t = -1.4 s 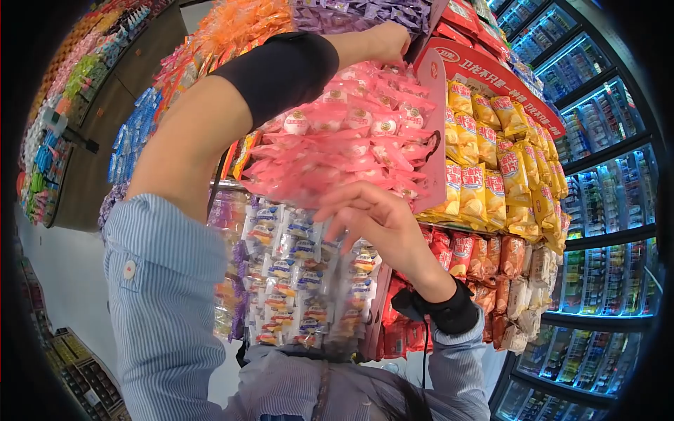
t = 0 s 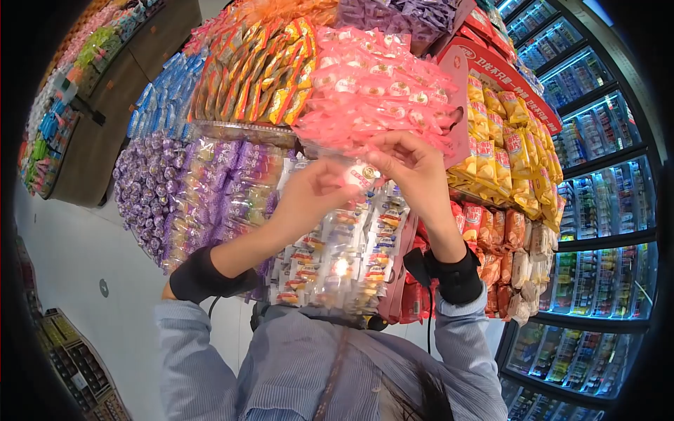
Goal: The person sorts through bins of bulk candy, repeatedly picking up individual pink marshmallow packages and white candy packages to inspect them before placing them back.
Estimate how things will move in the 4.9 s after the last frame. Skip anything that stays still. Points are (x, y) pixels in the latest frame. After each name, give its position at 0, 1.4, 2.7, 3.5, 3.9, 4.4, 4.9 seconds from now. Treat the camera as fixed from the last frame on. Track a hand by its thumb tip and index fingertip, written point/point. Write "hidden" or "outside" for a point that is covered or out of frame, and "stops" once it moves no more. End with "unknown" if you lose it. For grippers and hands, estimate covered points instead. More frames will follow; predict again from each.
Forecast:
pink marshmallow packet: (362, 175) (364, 189) hidden hidden hidden hidden hidden
pink marshmallow packet: hidden hidden hidden hidden hidden (388, 13) (326, 215)
left hand: (353, 189)/(352, 178) (361, 205)/(353, 198) (320, 170)/(321, 158) (317, 174)/(319, 162) (309, 173)/(311, 161) (319, 183)/(321, 171) (299, 220)/(328, 210)
right hand: (371, 157)/(371, 145) (362, 162)/(358, 161) (421, 43)/(421, 40) (407, 43)/(414, 46) (401, 49)/(409, 54) (406, 3)/(412, 6) (347, 239)/(347, 222)

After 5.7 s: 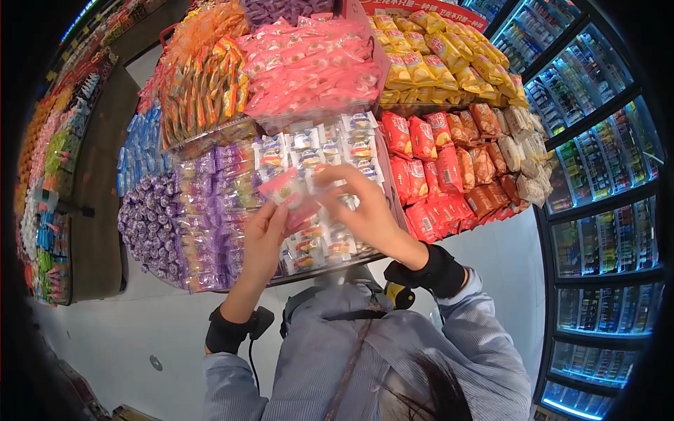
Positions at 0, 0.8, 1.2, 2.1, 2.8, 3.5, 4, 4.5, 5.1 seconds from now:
pink marshmallow packet: (290, 197) (314, 210) (321, 216) (366, 186) (349, 181) (338, 66) (285, 25) (270, 51) (267, 45)
left hand: (284, 207)/(295, 193) (315, 228)/(311, 202) (319, 234)/(316, 208) (362, 206)/(356, 181) (343, 200)/(340, 182) (280, 117)/(279, 92) (268, 55)/(266, 49) (269, 62)/(267, 58) (261, 59)/(262, 53)
right hand: (321, 201)/(319, 179) (326, 196)/(328, 184) (330, 198)/(327, 191) (368, 168)/(370, 167) (358, 178)/(353, 166) (351, 61)/(352, 54) (288, 22)/(293, 14) (272, 44)/(274, 37) (275, 38)/(273, 35)

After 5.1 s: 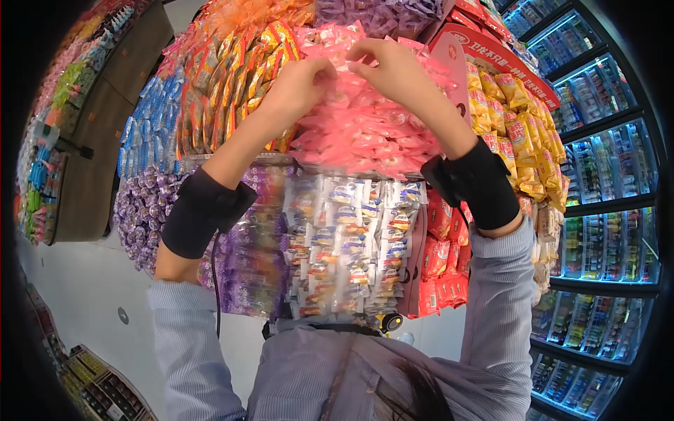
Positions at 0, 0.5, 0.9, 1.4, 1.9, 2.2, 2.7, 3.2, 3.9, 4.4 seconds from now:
pink marshmallow packet: hidden hidden hidden hidden hidden (404, 213) (394, 244) (395, 238) stops
left hand: (328, 87)/(331, 77) (321, 13)/(323, 8) (320, 28)/(323, 27) (319, 36)/(319, 32) (373, 14)/(368, 5) (382, 232)/(395, 225) (375, 277)/(387, 270) (379, 248)/(380, 218) (386, 252)/(385, 250) (384, 254)/(387, 244)
right hand: (358, 68)/(355, 61) (368, 179)/(364, 167) (375, 172)/(369, 159) (380, 178)/(375, 165) (398, 199)/(389, 188) (432, 209)/(400, 221) (413, 229)/(406, 225) (407, 225)/(405, 221) unknown

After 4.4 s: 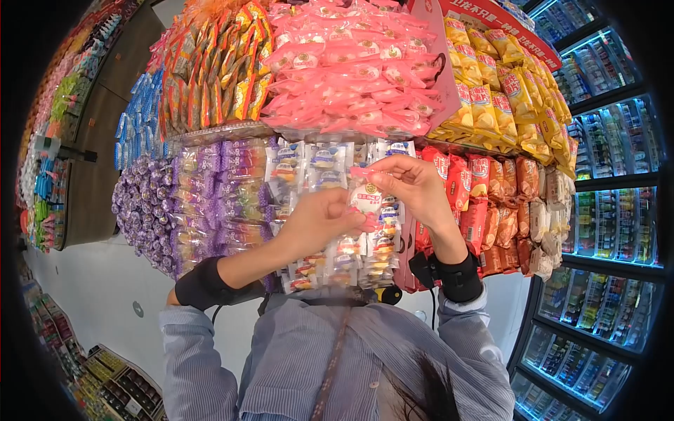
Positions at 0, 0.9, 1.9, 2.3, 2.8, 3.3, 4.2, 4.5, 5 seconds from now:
pink marshmallow packet: (366, 198) (352, 183) outside hidden hidden hidden hidden hidden hidden
left hand: (360, 216)/(366, 206) (337, 197)/(346, 182) (304, 23)/(308, 22) (304, 26)/(301, 26) (304, 22)/(297, 22) outside (290, 14)/(293, 13) (286, 7)/(293, 4) (272, 6)/(277, 1)
right hand: (374, 178)/(370, 172) (357, 178)/(352, 162) outside (307, 14)/(302, 12) outside (351, 137)/(345, 122) (352, 157)/(345, 150) (349, 157)/(340, 150) (354, 149)/(345, 142)

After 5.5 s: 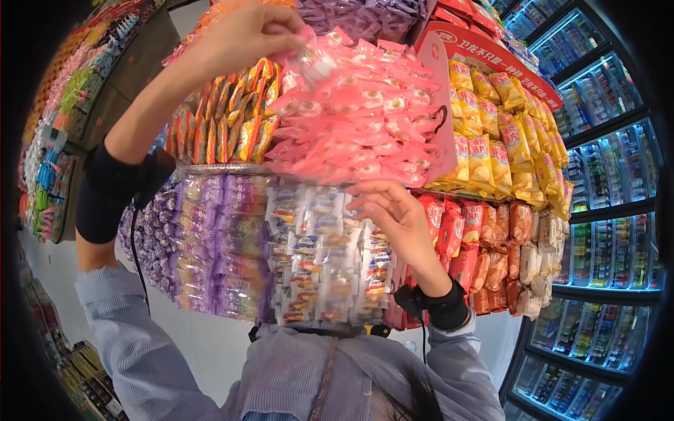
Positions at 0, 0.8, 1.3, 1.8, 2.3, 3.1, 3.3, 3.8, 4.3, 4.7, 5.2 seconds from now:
pink marshmallow packet: (314, 63) (350, 221) (344, 202) (341, 205) (344, 205) (397, 70) (401, 83) hidden hidden hidden hidden
left hand: (297, 44)/(297, 43) (322, 192)/(341, 194) (333, 184)/(333, 182) (330, 181)/(330, 187) (333, 212)/(333, 197) (392, 80)/(397, 62) (389, 89)/(379, 70) (391, 71)/(395, 69) (279, 43)/(284, 40) (282, 46)/(288, 46) (291, 3)/(284, 2)
right hand: (366, 205)/(359, 187) (367, 225)/(346, 201) (352, 220)/(354, 192) (345, 222)/(345, 199) (348, 227)/(349, 203) (368, 221)/(362, 197) (367, 220)/(360, 197) (365, 214)/(360, 195) (358, 211)/(352, 193) (360, 207)/(354, 190) (368, 215)/(363, 196)

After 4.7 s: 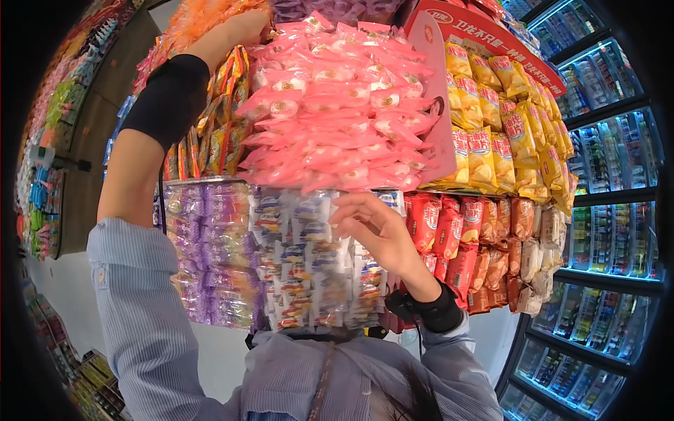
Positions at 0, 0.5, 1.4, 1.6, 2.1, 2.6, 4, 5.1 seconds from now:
pink marshmallow packet: hidden (268, 2) (331, 312) (337, 313) (334, 316) (327, 326) (315, 300) (327, 225)
left hand: (254, 38)/(261, 37) outside (315, 301)/(309, 299) (315, 303)/(309, 303) (328, 331)/(333, 316) (318, 337)/(325, 315) (310, 317)/(316, 296) (293, 292)/(297, 268)
right hand: (345, 223)/(338, 203) (354, 232)/(347, 210) (326, 322)/(326, 299) (330, 324)/(332, 302) (352, 315)/(350, 307) (338, 320)/(335, 316) (321, 284)/(319, 282) (334, 235)/(341, 209)

